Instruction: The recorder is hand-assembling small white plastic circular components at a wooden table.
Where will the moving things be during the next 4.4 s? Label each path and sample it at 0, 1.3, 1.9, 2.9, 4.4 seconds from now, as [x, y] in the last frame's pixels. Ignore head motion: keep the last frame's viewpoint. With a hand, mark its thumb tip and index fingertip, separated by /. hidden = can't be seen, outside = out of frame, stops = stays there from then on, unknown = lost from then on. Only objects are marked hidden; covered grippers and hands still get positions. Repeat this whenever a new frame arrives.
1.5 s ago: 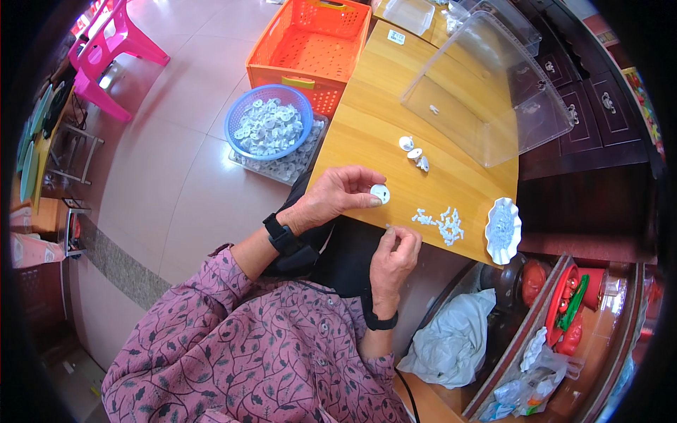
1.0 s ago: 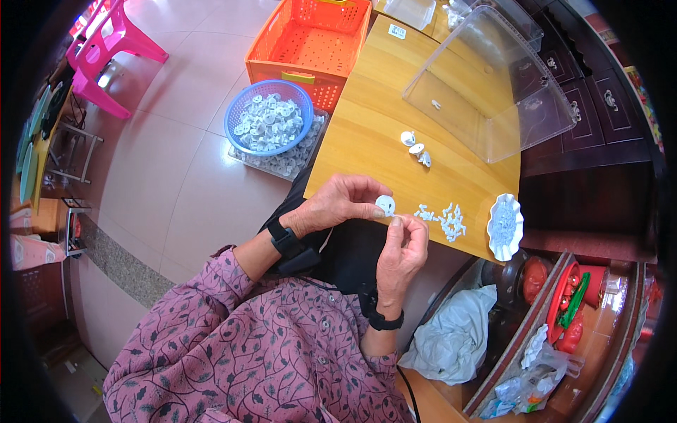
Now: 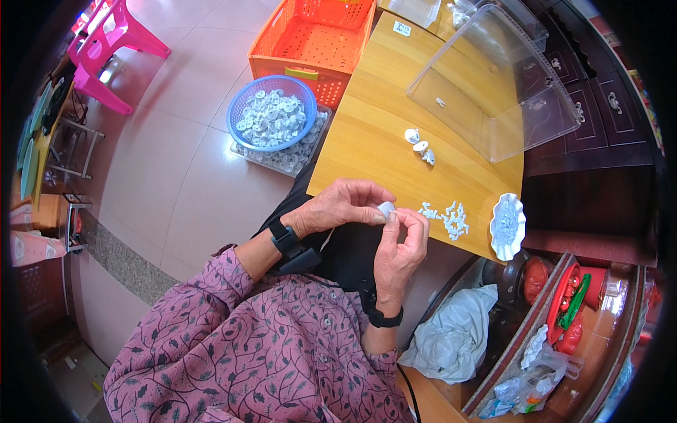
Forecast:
left hand: [382, 215]/[393, 200] [377, 218]/[391, 201] [375, 222]/[387, 205] stops
right hand: [394, 215]/[399, 216] [390, 216]/[395, 217] [384, 217]/[391, 219] [381, 218]/[387, 219] [384, 215]/[385, 218]

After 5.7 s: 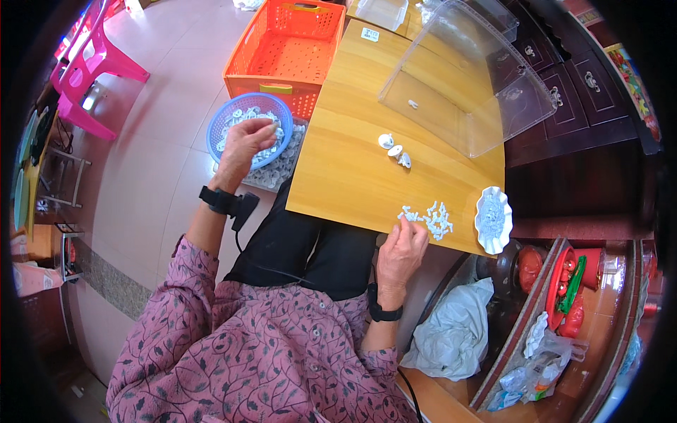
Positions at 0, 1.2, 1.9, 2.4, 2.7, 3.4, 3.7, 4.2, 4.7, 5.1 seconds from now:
white round plastic component: [405, 160] [395, 181] [371, 205] [369, 210] [367, 206] [357, 195] [358, 196] [355, 190] [356, 187] [352, 196]
small white plastic pin: hidden hidden [394, 229] [386, 226] [389, 220] [396, 213] [382, 203] stops
left hand: [273, 125]/[274, 124] [391, 184]/[396, 174] [372, 207]/[369, 201] [367, 206]/[375, 199] [362, 202]/[372, 195] [355, 187]/[359, 174] [353, 186]/[350, 174] [355, 194]/[346, 185] [357, 190]/[348, 188] [350, 194]/[353, 187]
right hand: [400, 227]/[404, 220] [381, 231]/[382, 231] [396, 231]/[391, 232] [387, 229]/[386, 227] [389, 222]/[389, 220] [399, 216]/[396, 214] [393, 220]/[389, 220] [390, 226]/[394, 222] [376, 233]/[382, 226] [385, 230]/[392, 227]

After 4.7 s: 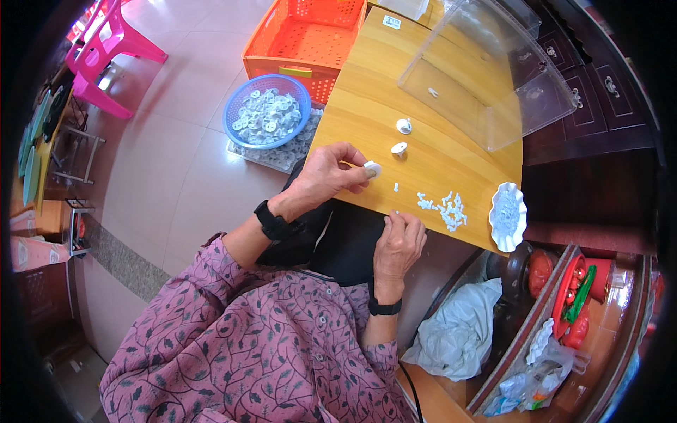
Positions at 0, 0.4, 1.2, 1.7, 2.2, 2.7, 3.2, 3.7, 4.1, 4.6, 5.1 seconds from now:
white round plastic component: [371, 169] [367, 177] [379, 196] [379, 199] [378, 199] [378, 201] [377, 203] [376, 202] [372, 205] stops
left hand: [372, 172]/[363, 170] [365, 175]/[368, 169] [371, 194]/[382, 186] [371, 198]/[383, 186] [370, 199]/[383, 185] [371, 201]/[384, 190] [371, 208]/[384, 193] [370, 210]/[383, 195] [371, 215]/[381, 200] stops
right hand: [388, 219]/[395, 212] [398, 217]/[406, 214] [399, 209]/[401, 201] [394, 212]/[396, 206] [388, 211]/[389, 209] [383, 208]/[387, 207] [383, 209]/[387, 208] [382, 209]/[387, 208] [378, 210]/[384, 210] stops

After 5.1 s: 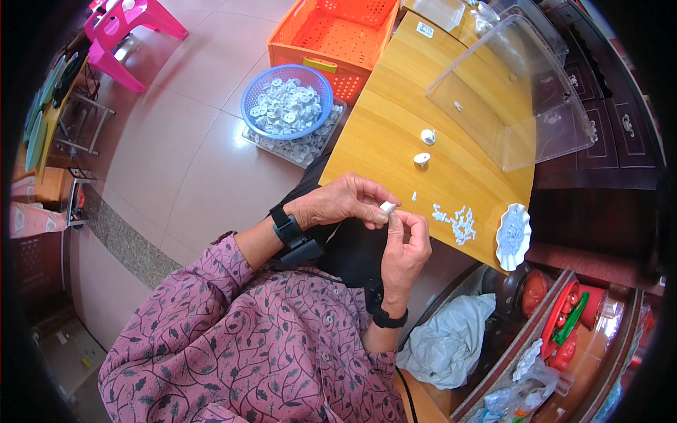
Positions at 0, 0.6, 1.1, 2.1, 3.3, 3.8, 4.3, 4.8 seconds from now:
white round plastic component: [388, 207] [387, 208] [378, 192] [370, 160] stops
white round plastic component: [422, 159] [422, 159] [422, 159] [422, 159] [422, 159] [422, 159] [416, 167] [410, 177]
left hand: [384, 217]/[396, 205] [384, 213]/[396, 203] [378, 184]/[386, 185] [370, 158]/[369, 150] [385, 196]/[385, 189] [401, 187]/[403, 179] [412, 171]/[430, 161] [408, 191]/[405, 180]
right hand: [395, 215]/[398, 218] [396, 215]/[398, 217] [418, 225]/[419, 226] [413, 222]/[419, 215] [395, 220]/[399, 215] [400, 214]/[403, 210] [401, 220]/[403, 215] [401, 220]/[404, 216]

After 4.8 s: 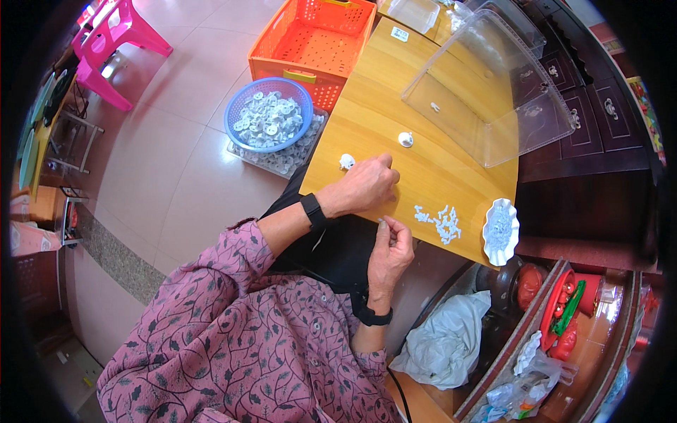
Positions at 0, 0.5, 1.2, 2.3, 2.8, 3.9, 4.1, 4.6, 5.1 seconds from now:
white round plastic component: [388, 180] [382, 190] [376, 199] [381, 212] [381, 213] [379, 211] stops
left hand: [389, 195]/[386, 184] [395, 197]/[385, 192] [382, 196]/[387, 196] [377, 217]/[389, 202] [375, 215]/[388, 203] [371, 208]/[388, 202] [372, 209]/[388, 201] [368, 214]/[386, 200] [368, 219]/[384, 201]
right hand: [384, 223]/[387, 220] [386, 223]/[388, 221] [387, 224]/[389, 221] [392, 223]/[400, 217] [388, 221]/[395, 218] [385, 222]/[392, 219] [384, 223]/[392, 220] [385, 222]/[391, 221] [380, 223]/[386, 222]

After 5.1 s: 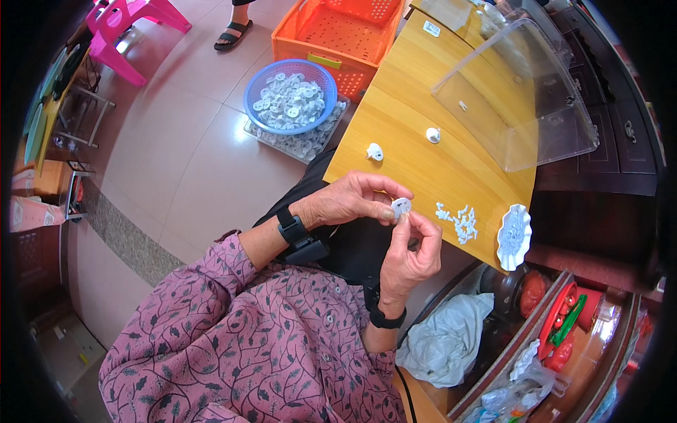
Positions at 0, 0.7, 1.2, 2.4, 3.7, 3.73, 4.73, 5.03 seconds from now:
white round plastic component: [401, 208] [397, 206] [391, 201] [350, 162] [334, 161] [331, 159] hidden hidden
left hand: [392, 212]/[409, 195] [392, 212]/[406, 197] [385, 206]/[399, 192] [345, 160]/[358, 148] [342, 163]/[357, 157] [337, 157]/[352, 151] [406, 118]/[403, 111] [428, 144]/[435, 134]
right hand: [404, 217]/[411, 217] [402, 217]/[407, 217] [394, 212]/[397, 213] [374, 164]/[378, 157] [347, 183]/[343, 164] [347, 182]/[343, 164] [407, 213]/[409, 205] [435, 227]/[440, 218]

